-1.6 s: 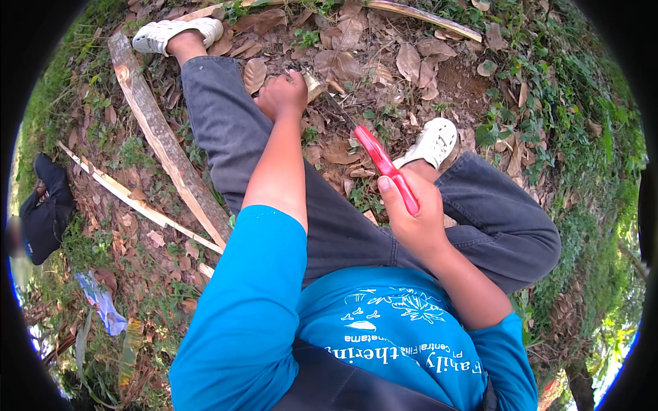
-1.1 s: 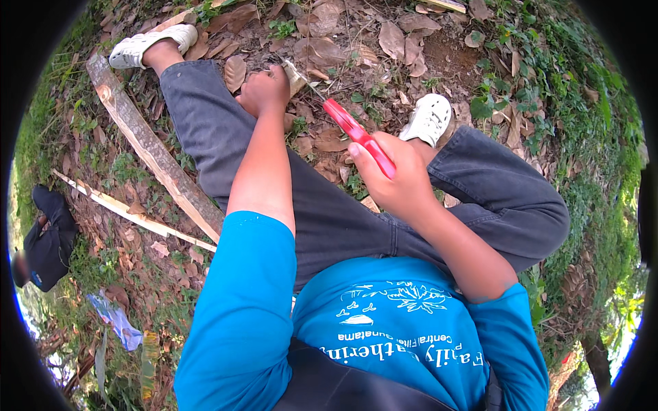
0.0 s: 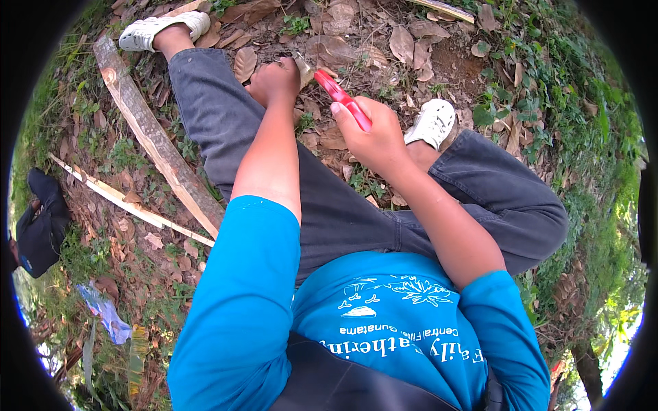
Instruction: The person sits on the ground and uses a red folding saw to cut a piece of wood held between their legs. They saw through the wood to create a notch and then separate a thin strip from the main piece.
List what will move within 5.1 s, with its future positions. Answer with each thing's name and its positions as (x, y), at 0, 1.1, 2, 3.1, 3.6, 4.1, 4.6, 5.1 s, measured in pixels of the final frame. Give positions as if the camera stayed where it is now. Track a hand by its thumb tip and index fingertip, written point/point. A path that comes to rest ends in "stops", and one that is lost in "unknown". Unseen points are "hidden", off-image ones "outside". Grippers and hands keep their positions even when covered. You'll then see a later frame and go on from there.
red-handled hand saw: (322, 79) (354, 99) (383, 93) (356, 105) (372, 115) (380, 124) (363, 86) (351, 86)
right hand: (335, 110)/(352, 127) (374, 137)/(386, 159) (403, 144)/(413, 167) (377, 147)/(395, 163) (398, 163)/(408, 179) (403, 170)/(416, 189) (390, 131)/(401, 153) (369, 124)/(384, 145)

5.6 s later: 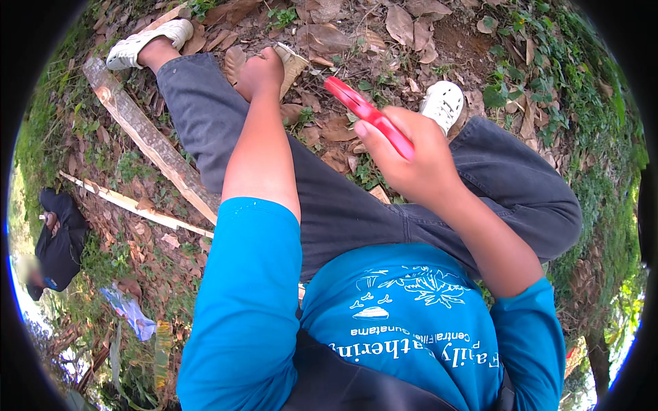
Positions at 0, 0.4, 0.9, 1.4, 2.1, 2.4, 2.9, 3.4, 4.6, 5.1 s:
red-handled hand saw: (334, 86) (353, 89) (355, 93) (360, 94) (351, 97) (338, 78) (371, 109) (405, 132) (375, 136) (379, 133)
hollow wooden block: (288, 68) (290, 69) (290, 69) (292, 68) (294, 67) (303, 73) (298, 71) (299, 86) (308, 81) (311, 82)
left hand: (263, 52)/(262, 67) (265, 54)/(265, 67) (266, 55)/(266, 67) (268, 57)/(267, 68) (270, 56)/(269, 68) (277, 59)/(273, 66) (295, 66)/(274, 60) (323, 94)/(282, 71) (292, 69)/(286, 72) (295, 67)/(288, 72)
right hand: (359, 131)/(385, 151) (379, 131)/(402, 151) (381, 138)/(398, 154) (386, 140)/(407, 159) (379, 142)/(400, 160) (362, 114)/(379, 131) (398, 157)/(407, 171) (436, 180)/(433, 194) (406, 186)/(416, 203) (411, 174)/(415, 191)

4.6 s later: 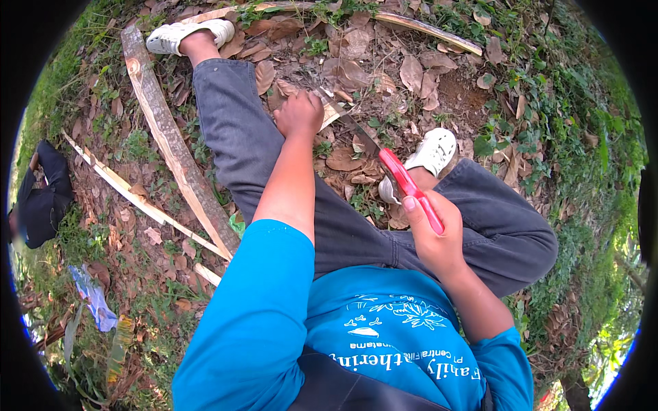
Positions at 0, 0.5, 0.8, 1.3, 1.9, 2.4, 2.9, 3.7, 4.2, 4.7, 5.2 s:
red-handled hand saw: (385, 155) (387, 154) (353, 111) (360, 115) (362, 118) (345, 106) (402, 120) (350, 113) (373, 117) (408, 107) (417, 83)
hollow wooden block: (323, 109) (325, 110) (326, 107) (327, 104) (326, 104) (323, 103) (322, 102) (324, 103) (321, 102) (316, 100) (318, 93)
left hand: (313, 94)/(305, 97) (316, 93)/(307, 96) (314, 93)/(307, 97) (312, 95)/(306, 99) (308, 92)/(308, 101) (308, 93)/(308, 102) (307, 91)/(303, 101) (308, 90)/(306, 99) (306, 91)/(304, 101) (311, 87)/(300, 92) (324, 107)/(305, 77)
right hand: (406, 199)/(412, 217) (411, 190)/(411, 208) (375, 144)/(384, 164) (382, 147)/(391, 168) (380, 155)/(391, 175) (362, 136)/(375, 154) (425, 164)/(428, 184) (369, 147)/(379, 164) (397, 156)/(395, 163) (431, 144)/(417, 147) (433, 126)/(416, 130)

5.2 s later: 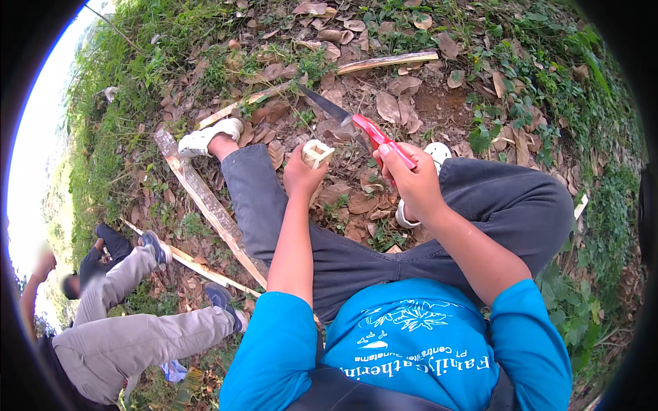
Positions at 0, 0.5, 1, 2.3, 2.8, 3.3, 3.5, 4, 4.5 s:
red-handled hand saw: (356, 122) (401, 110) (386, 135) (376, 152) (388, 148) (402, 144) (403, 147) (393, 161) (397, 137)
hollow wooden block: (316, 155) (319, 168) (320, 159) (306, 140) (351, 149) (329, 152) (321, 153) (312, 156) (320, 150)
left hand: (324, 165)/(302, 146) (315, 196)/(287, 173) (316, 165)/(282, 149) (280, 108)/(272, 123) (358, 168)/(330, 127) (351, 167)/(308, 142) (345, 160)/(295, 147) (264, 167)/(272, 159) (271, 176)/(298, 152)
right hand: (381, 149)/(376, 157) (434, 142)/(418, 149) (407, 160)/(404, 171) (395, 182)/(399, 196) (405, 177)/(403, 185) (408, 174)/(407, 178) (402, 178)/(402, 178) (380, 196)/(387, 195) (376, 200)/(387, 182)

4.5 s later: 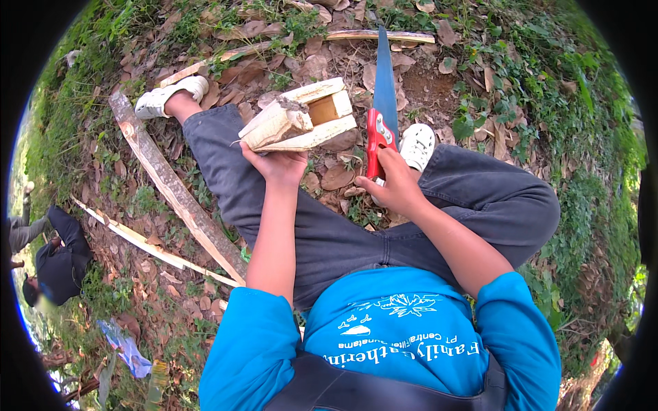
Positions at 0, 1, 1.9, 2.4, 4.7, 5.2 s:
red-handled hand saw: (383, 113) (368, 153) stops
hollow wooden block: (298, 117) (312, 131) (307, 131) (307, 136) (232, 252) (232, 252)
long thin wood strip with bark: (303, 38) (303, 38) (307, 49) (421, 24) hidden (443, 38)
left hand: (240, 144)/(273, 118) (258, 145)/(287, 134) (249, 152)/(279, 129) (245, 152)/(274, 130) (278, 154)/(193, 116) (413, 74)/(393, 27)
right hand: (363, 178)/(374, 159) (407, 60)/(416, 46) (381, 54)/(386, 40) (531, 77)/(535, 65) unknown

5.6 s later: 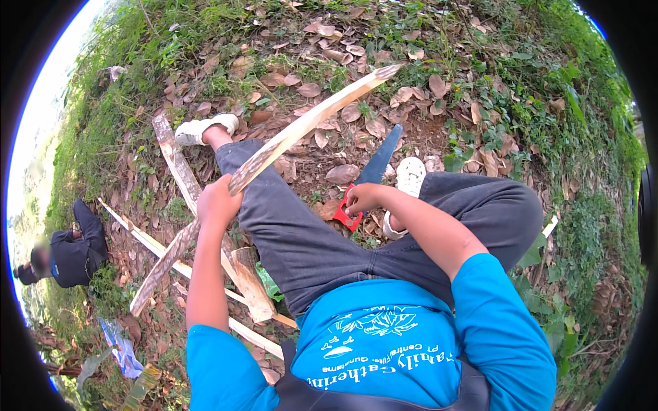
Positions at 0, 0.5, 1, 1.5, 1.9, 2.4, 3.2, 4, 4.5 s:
red-handled hand saw: (367, 182) (368, 186) (369, 189) (367, 184) (401, 149) (404, 157) (335, 143) (320, 137) (322, 139)
long thin wood strip with bark: (245, 175) (232, 192) (258, 162) (264, 153) (266, 153) (252, 175) (254, 177) stops
left hand: (241, 187)/(232, 186) (221, 210)/(217, 198) (262, 168)/(249, 142) (283, 149)/(277, 143) (280, 151)/(276, 144) (289, 168)/(278, 149) (310, 138)/(298, 129) (306, 141)/(302, 139) (306, 141)/(301, 136)
right hand: (345, 214)/(349, 208) (344, 232)/(347, 215) (341, 233)/(350, 221) (336, 225)/(347, 210) (386, 169)/(389, 169) (426, 200)/(418, 211) (343, 185)/(352, 194) (327, 167)/(337, 183) (327, 175)/(341, 187)

